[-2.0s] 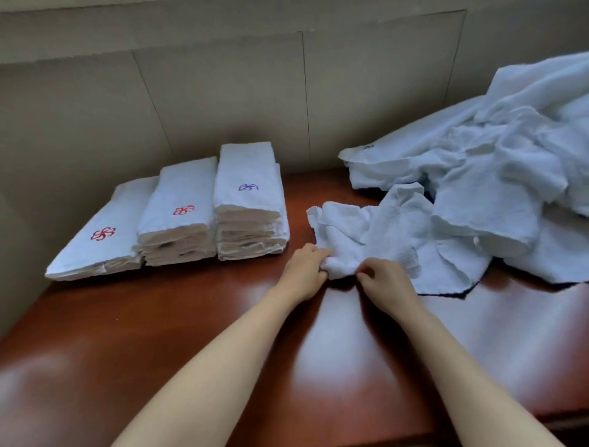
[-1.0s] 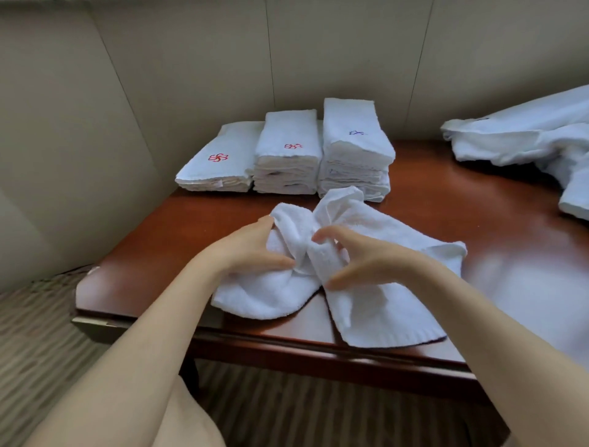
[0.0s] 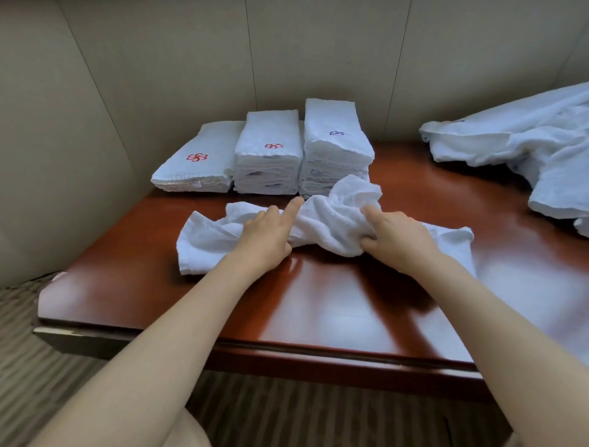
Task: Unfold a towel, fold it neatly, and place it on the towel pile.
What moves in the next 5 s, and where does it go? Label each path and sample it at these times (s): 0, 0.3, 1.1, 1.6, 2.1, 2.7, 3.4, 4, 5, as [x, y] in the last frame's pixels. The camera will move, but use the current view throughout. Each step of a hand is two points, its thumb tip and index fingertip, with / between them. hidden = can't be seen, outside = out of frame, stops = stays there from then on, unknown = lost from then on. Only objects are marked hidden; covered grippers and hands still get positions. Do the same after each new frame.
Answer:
white towel with red flower logo: [327, 226] [332, 268] [326, 231] [319, 233] [305, 240] [292, 239] [325, 110] [305, 271] [260, 238]
left hand: [282, 239]/[295, 207] [271, 281]/[268, 275] [296, 249]/[278, 230] [277, 257]/[263, 224] [269, 229]/[282, 233] [256, 250]/[277, 233] [258, 110]/[260, 92] [221, 289]/[207, 316] [184, 218]/[199, 201]
right hand: [367, 236]/[370, 219] [360, 274]/[347, 270] [332, 266]/[343, 248] [352, 249]/[330, 227] [369, 204]/[365, 189] [306, 241]/[303, 233] [379, 112]/[388, 107] [278, 253]/[282, 231] [263, 213]/[260, 180]

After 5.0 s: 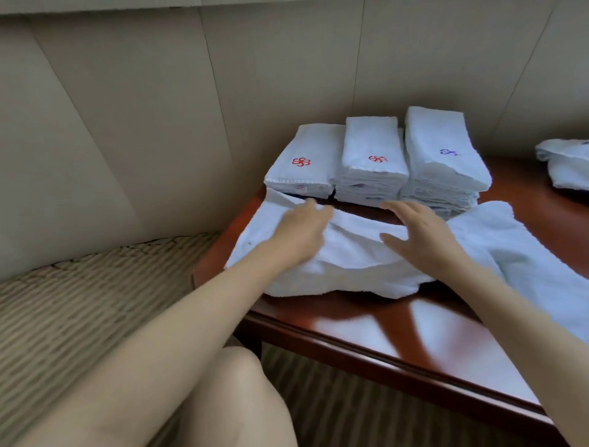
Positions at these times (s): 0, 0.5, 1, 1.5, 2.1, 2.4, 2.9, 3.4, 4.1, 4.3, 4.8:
white towel with red flower logo: [373, 256] [430, 270] [466, 266] [428, 263] [454, 329] [460, 324] [441, 327] [397, 311] [396, 305] [410, 307] [438, 315]
left hand: [308, 229]/[319, 214] [436, 256]/[434, 261] [466, 196]/[483, 179] [536, 311]/[529, 287] outside [495, 284]/[476, 265] [369, 228]/[365, 218] [301, 241]/[282, 222] [332, 220]/[328, 199] [443, 242]/[443, 223] [476, 257]/[477, 237]
right hand: [379, 234]/[379, 201] [550, 298]/[540, 296] outside outside outside outside/[588, 244] [471, 251]/[458, 245] [358, 248]/[369, 232] [451, 219]/[452, 214] [518, 256]/[521, 251] [556, 262]/[575, 254]

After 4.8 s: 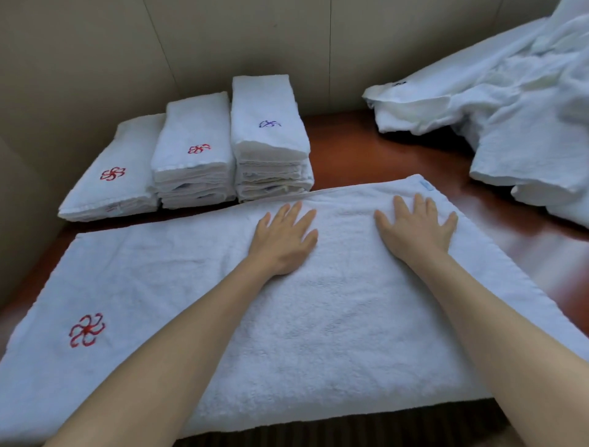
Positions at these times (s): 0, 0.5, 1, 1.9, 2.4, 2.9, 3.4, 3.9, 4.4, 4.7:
white towel with red flower logo: [299, 300] [285, 302] [256, 289] [272, 280] [271, 310] [289, 307] [277, 274] [286, 301] [278, 309] [275, 297]
left hand: [314, 230]/[314, 207] [229, 227]/[234, 216] [135, 249]/[148, 211] [55, 221]/[82, 204] [39, 292]/[63, 285] [378, 243]/[364, 227] [406, 230]/[401, 224] [303, 246]/[316, 242] [286, 274]/[308, 268] [201, 280]/[220, 267]
right hand: [380, 211]/[396, 196] [302, 212]/[293, 200] [218, 217]/[199, 206] [295, 180]/[293, 181] [296, 262]/[292, 253] [442, 219]/[428, 228] [391, 171]/[426, 170] [473, 183]/[473, 192] [491, 247]/[484, 231] [343, 262]/[323, 239]

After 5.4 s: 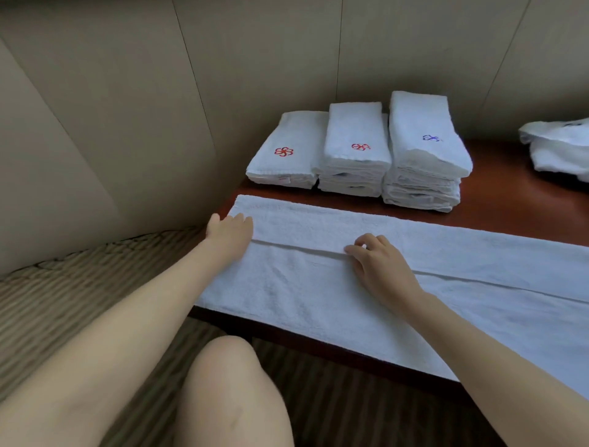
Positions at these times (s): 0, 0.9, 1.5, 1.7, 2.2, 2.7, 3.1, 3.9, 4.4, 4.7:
white towel with red flower logo: [410, 281] [414, 301] [402, 292] [420, 288] [412, 289] [409, 297] [417, 298] [405, 256] [386, 248] [424, 259]
left hand: [234, 233]/[244, 224] [401, 285]/[423, 277] [324, 264]/[345, 257] [259, 258]/[280, 246] [251, 252]/[267, 242] [274, 325]/[259, 307] [259, 303]/[271, 291] [245, 192]/[245, 196] [239, 200]/[236, 188] [419, 242]/[432, 228]
right hand: [360, 266]/[351, 259] outside [422, 275]/[407, 250] [360, 257]/[346, 245] [339, 276]/[333, 268] [293, 330]/[294, 306] [305, 296]/[304, 272] [420, 219]/[411, 219] [394, 222]/[389, 222] [461, 252]/[441, 242]

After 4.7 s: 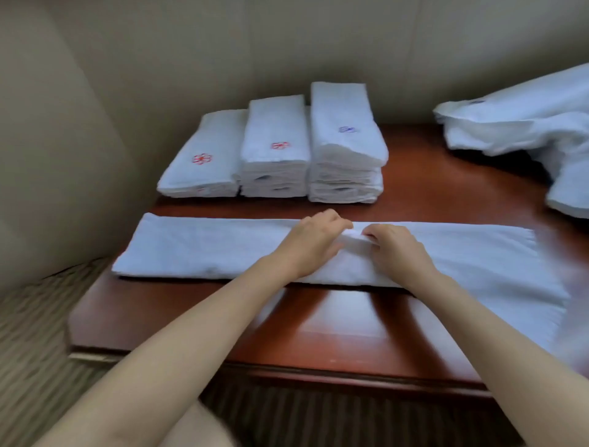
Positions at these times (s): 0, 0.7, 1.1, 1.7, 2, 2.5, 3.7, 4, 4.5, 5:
white towel with red flower logo: [350, 256] [354, 257] [352, 257] [348, 252] [358, 253] [320, 247] [323, 240] [438, 236] [444, 250] [427, 253]
left hand: [341, 240]/[353, 223] [401, 220]/[380, 229] [398, 220]/[378, 230] [333, 228]/[334, 222] [290, 248]/[283, 228] [215, 233]/[207, 216] [267, 153]/[248, 133] [363, 260]/[373, 213] [348, 260]/[362, 231] [372, 220]/[375, 201]
right hand: [382, 243]/[365, 235] [549, 229]/[545, 239] [544, 241]/[538, 220] [400, 230]/[384, 211] [319, 245]/[311, 241] [245, 242]/[241, 234] [307, 179]/[301, 168] [537, 209]/[537, 192] [541, 270]/[579, 256] [495, 243]/[506, 224]

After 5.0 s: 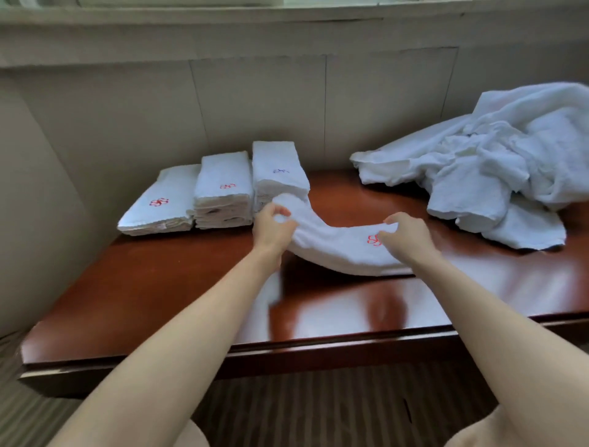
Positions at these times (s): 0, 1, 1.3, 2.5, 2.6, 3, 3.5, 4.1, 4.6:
white towel with red flower logo: [341, 247] [119, 188] [134, 157] [168, 190] stops
white towel with purple flower logo: [410, 150] [410, 150] [410, 150] [410, 150] [410, 150] [410, 150] [414, 148] [444, 148] [446, 192]
left hand: [292, 221]/[292, 207] [25, 91]/[70, 110] [122, 195]/[126, 187] [220, 146]/[212, 135] [282, 152]/[277, 137] [399, 196]/[396, 176] [401, 175]/[404, 158] [428, 187]/[421, 194] [339, 244]/[331, 250]
right hand: [378, 230]/[386, 218] [78, 81]/[105, 85] [108, 65]/[126, 74] [256, 144]/[253, 145] [318, 150]/[314, 148] [436, 200]/[436, 180] [431, 201]/[435, 190] [433, 198]/[436, 177] [379, 240]/[374, 226]

